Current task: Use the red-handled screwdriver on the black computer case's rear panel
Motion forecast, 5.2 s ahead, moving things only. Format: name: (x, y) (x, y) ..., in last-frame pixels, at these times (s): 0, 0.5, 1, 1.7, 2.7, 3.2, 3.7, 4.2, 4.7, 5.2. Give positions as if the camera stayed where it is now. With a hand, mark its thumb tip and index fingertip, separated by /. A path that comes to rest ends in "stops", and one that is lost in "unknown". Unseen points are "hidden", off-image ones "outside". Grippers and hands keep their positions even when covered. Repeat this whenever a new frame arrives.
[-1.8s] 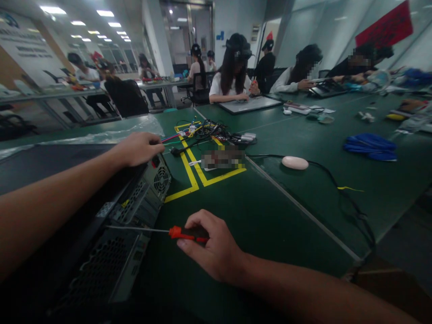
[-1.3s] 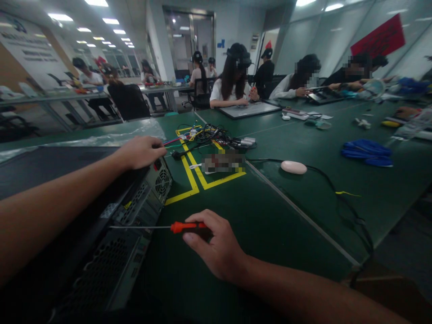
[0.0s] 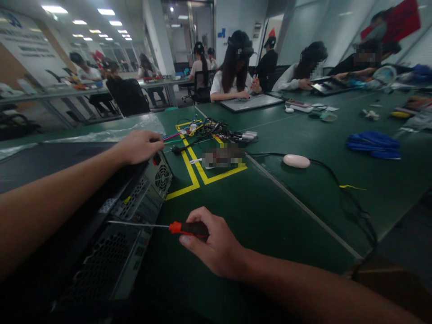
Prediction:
right hand: (180, 241)/(188, 231) (181, 235)/(185, 234) (181, 245)/(186, 234) (181, 240)/(187, 232) (175, 249)/(178, 233) (181, 243)/(184, 235) (181, 241)/(184, 233) (181, 239)/(183, 232) (180, 238)/(182, 233) (179, 247)/(182, 230)

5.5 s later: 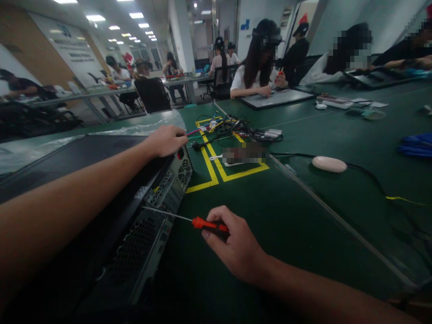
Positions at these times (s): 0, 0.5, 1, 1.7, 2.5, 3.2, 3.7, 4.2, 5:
right hand: (206, 232)/(208, 228) (206, 231)/(206, 226) (206, 230)/(204, 224) (204, 233)/(206, 226) (203, 233)/(205, 225) (207, 225)/(204, 216) (202, 231)/(206, 215) (204, 231)/(208, 224) (203, 237)/(207, 222)

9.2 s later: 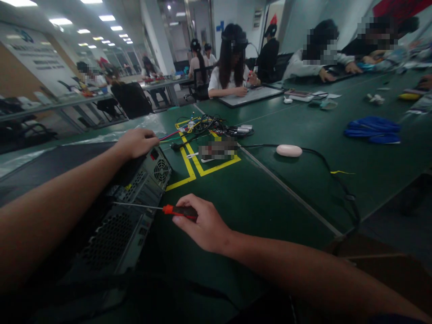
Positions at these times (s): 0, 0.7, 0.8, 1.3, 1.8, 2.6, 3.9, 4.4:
right hand: (173, 218)/(176, 212) (176, 219)/(179, 210) (175, 218)/(179, 210) (175, 222)/(177, 216) (173, 215)/(174, 213) (174, 211)/(179, 207) (164, 227)/(164, 218) (165, 223)/(168, 217)

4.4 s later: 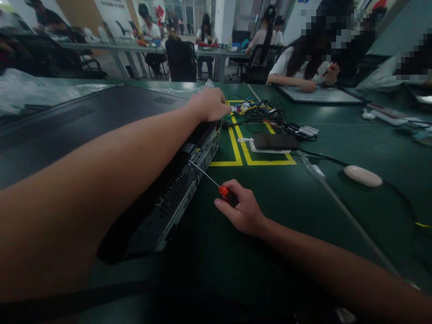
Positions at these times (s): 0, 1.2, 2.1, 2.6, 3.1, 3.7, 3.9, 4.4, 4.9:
right hand: (216, 201)/(220, 197) (224, 205)/(224, 194) (221, 206)/(221, 199) (223, 205)/(222, 196) (222, 205)/(223, 196) (221, 207)/(222, 196) (221, 207)/(223, 197) (230, 197)/(235, 194) (230, 193)/(230, 188)

